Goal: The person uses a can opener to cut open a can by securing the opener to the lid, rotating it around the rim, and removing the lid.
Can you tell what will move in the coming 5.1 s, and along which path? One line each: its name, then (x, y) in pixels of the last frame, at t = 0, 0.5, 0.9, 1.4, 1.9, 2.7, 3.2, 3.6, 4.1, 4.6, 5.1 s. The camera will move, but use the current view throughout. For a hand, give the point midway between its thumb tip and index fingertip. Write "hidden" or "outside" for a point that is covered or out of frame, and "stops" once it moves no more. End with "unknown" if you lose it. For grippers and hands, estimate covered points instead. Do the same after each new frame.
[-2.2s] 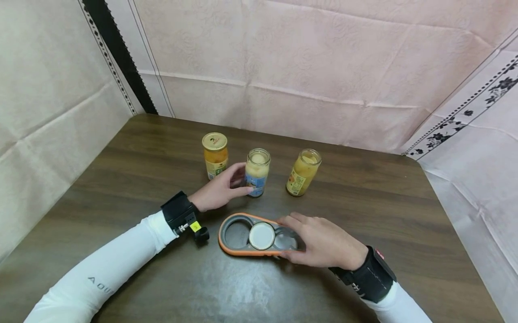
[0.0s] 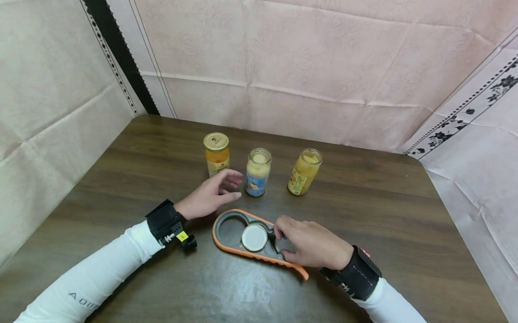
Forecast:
orange and gray jar opener: (255, 238) (255, 238) (255, 238) (256, 239) (256, 237) (261, 220) (261, 220) (264, 227) (266, 239) (269, 248) (266, 246)
left hand: (239, 185) (239, 186) (239, 187) (238, 189) (228, 190) (211, 181) (207, 172) (210, 161) (213, 153) (217, 152) (223, 153)
right hand: (279, 246) (279, 247) (279, 247) (280, 248) (282, 245) (283, 225) (289, 221) (293, 217) (291, 214) (288, 222) (289, 224)

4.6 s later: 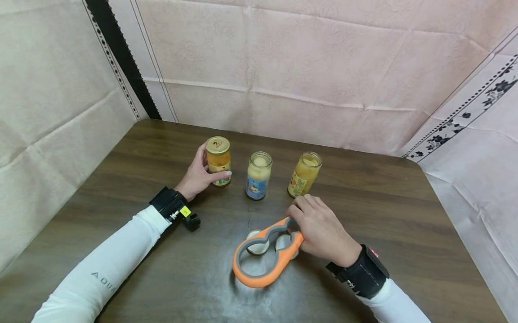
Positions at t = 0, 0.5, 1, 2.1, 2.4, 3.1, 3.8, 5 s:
glass jar of orange food: (219, 162) (218, 163) (219, 163) (219, 167) (219, 170) (217, 177) (215, 184) (211, 199)
gold jar lid with white underside: (218, 144) (218, 145) (217, 145) (218, 150) (217, 153) (216, 160) (213, 169) (208, 184)
left hand: (219, 156) (225, 156) (228, 163) (229, 170) (229, 172) (229, 180) (227, 189) (224, 205)

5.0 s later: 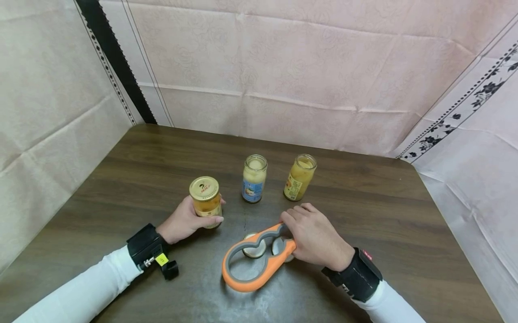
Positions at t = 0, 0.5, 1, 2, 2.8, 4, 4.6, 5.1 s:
orange and gray jar opener: (260, 254) (250, 243) (231, 224) (205, 205) (203, 198) stops
glass jar of orange food: (207, 203) (207, 204) (207, 205) hidden (212, 211) stops
right hand: (284, 232) (271, 228) (259, 212) (239, 193) (234, 189) (227, 192) (224, 199) (233, 198)

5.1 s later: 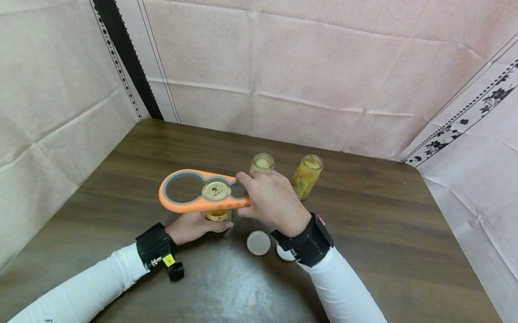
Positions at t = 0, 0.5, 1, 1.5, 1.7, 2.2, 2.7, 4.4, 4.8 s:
orange and gray jar opener: (210, 192) (211, 192) (211, 191) (210, 197) (210, 197) (209, 198) (209, 200) (208, 218) (208, 223)
glass jar of orange food: (218, 209) (218, 209) (218, 208) (218, 214) (218, 214) (218, 214) (218, 214) (220, 225) (220, 228)
gold jar lid with white underside: (216, 190) (216, 191) (216, 191) (216, 196) (216, 196) (216, 196) (217, 197) (217, 209) (218, 213)
left hand: (232, 211) (232, 211) (232, 212) (231, 213) (230, 212) (230, 209) (232, 215) (224, 202) (224, 209)

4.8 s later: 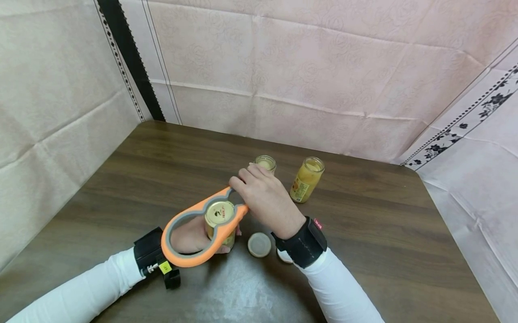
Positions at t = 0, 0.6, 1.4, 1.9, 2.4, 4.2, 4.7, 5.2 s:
orange and gray jar opener: (210, 223) (212, 234) (212, 236) (212, 234) (212, 230) (215, 217) (222, 224) (232, 234)
glass jar of orange food: (222, 229) (222, 232) (221, 236) (221, 235) (222, 233) hidden hidden (222, 203)
gold jar lid with white underside: (220, 214) (221, 221) (221, 222) (221, 220) (223, 218) (224, 211) (231, 217) (241, 228)
right hand: (239, 187) (237, 190) (235, 190) (235, 192) (235, 195) (247, 196) (252, 203) (262, 213)

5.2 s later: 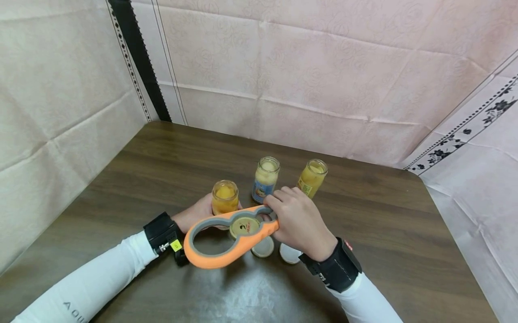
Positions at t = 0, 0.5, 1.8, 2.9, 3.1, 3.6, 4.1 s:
orange and gray jar opener: (236, 233) (240, 241) (240, 235) (242, 226) (242, 224) (238, 230) (235, 233)
glass jar of orange food: (226, 203) (224, 198) (220, 179) (222, 169) stops
left hand: (238, 212) (236, 209) (231, 187) (230, 177) (230, 176) (229, 175) (227, 169)
right hand: (265, 213) (269, 221) (270, 240) (261, 242) (260, 242) (256, 246) (252, 247)

